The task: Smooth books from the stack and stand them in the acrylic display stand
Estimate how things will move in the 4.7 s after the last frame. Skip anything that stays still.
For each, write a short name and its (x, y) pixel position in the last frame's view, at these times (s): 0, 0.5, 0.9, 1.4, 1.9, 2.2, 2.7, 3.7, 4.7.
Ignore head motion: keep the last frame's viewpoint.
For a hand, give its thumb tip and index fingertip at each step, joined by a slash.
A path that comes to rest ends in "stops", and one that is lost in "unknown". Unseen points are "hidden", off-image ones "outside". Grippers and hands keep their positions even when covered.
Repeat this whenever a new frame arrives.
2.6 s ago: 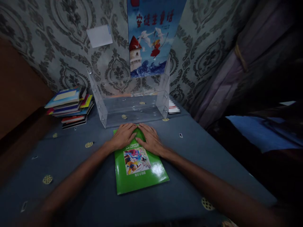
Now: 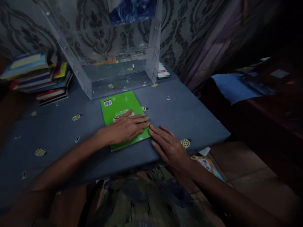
green illustrated paperback book: (125, 120) (125, 120) (125, 120) (125, 120) (125, 120) (125, 120) (125, 120) (125, 120) (143, 142)
left hand: (144, 129)/(150, 124) (144, 144)/(151, 135) (134, 153)/(143, 140) (115, 165)/(121, 150) (112, 167)/(119, 152) (114, 167)/(119, 153) (114, 162)/(118, 151) (122, 171)/(122, 153) (68, 176)/(88, 148)
right hand: (153, 142)/(146, 129) (156, 145)/(149, 135) (156, 146)/(147, 136) (155, 147)/(147, 137) (128, 163)/(112, 151) (113, 153)/(101, 142) (107, 113)/(99, 108) (132, 128)/(129, 114) (155, 137)/(147, 128)

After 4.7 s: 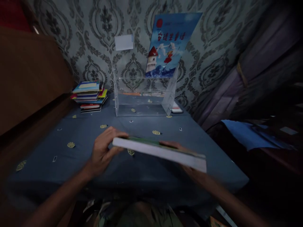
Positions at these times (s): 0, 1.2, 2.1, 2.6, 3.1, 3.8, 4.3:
green illustrated paperback book: (160, 150) (142, 134) stops
left hand: (125, 144)/(129, 138) (129, 127)/(126, 125) (127, 123)/(129, 120) (127, 123)/(129, 120) (127, 123)/(129, 120) (147, 120)/(151, 118) (146, 120)/(152, 119)
right hand: (169, 153)/(161, 146) (150, 126)/(150, 127) (129, 126)/(127, 120) (131, 126)/(130, 120) (147, 123)/(144, 118) (155, 113)/(148, 112) (154, 128)/(149, 122)

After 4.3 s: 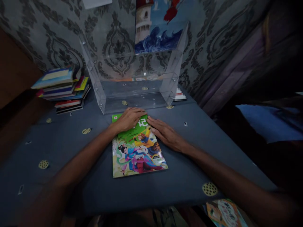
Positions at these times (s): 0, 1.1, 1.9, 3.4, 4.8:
left hand: (140, 117)/(147, 114) (145, 126)/(150, 121) (149, 136)/(153, 133) (158, 174)/(163, 167) (113, 199)/(122, 180)
right hand: (151, 130)/(144, 120) (152, 136)/(144, 127) (160, 149)/(150, 140) (173, 183)/(161, 174) (135, 203)/(116, 181)

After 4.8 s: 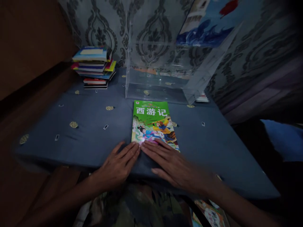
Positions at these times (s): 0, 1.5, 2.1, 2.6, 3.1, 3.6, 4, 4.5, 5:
green illustrated paperback book: (153, 125) (153, 125) (153, 125) (155, 127) (154, 129) (159, 125) (160, 124) (151, 129) (148, 128)
left hand: (132, 162)/(140, 151) (134, 157)/(143, 149) (143, 130)/(144, 118) (139, 109)/(136, 102) (141, 110)/(144, 109) (150, 102)/(155, 107) (148, 100)/(151, 104) (158, 105)/(154, 110) (175, 133)/(172, 124)
right hand: (150, 168)/(139, 147) (156, 113)/(159, 104) (159, 125)/(163, 111) (160, 124)/(162, 113) (160, 124)/(162, 111) (172, 117)/(173, 106) (186, 110)/(176, 103) (183, 111)/(174, 115) (179, 118)/(172, 115)

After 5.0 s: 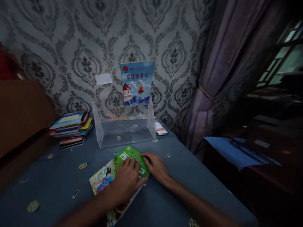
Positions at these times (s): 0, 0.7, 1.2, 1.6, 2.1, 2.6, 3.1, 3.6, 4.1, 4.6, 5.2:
left hand: (144, 177)/(140, 167) (145, 174)/(141, 167) (144, 172)/(140, 171) (144, 172)/(140, 169) (147, 177)/(151, 166) (149, 178)/(151, 169) (142, 178)/(143, 165) (137, 175)/(138, 167) outside/(134, 201) (127, 225)/(132, 203) (125, 226)/(130, 204)
right hand: (145, 159)/(140, 156) (152, 152)/(147, 152) (155, 150)/(148, 150) (156, 149)/(149, 150) (156, 155)/(150, 159) (153, 160)/(153, 169) (147, 162)/(142, 165) (139, 159)/(133, 154) (139, 195)/(130, 187) (138, 218)/(126, 204) (138, 225)/(123, 220)

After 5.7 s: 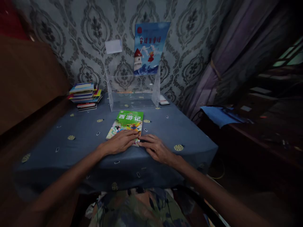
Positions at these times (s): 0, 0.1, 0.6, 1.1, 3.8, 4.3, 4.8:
green illustrated paperback book: (127, 127) (127, 127) (127, 127) (127, 127) (137, 109) (136, 103) (139, 103)
left hand: (135, 141)/(140, 136) (137, 137)/(142, 133) (142, 116)/(145, 115) (125, 121)/(127, 117) (124, 103)/(123, 105) unknown
right hand: (145, 147)/(136, 146) (146, 147)/(136, 146) (146, 146)/(136, 144) (138, 135)/(134, 131) (155, 101)/(149, 95) (154, 99)/(147, 98) (157, 100)/(152, 101)

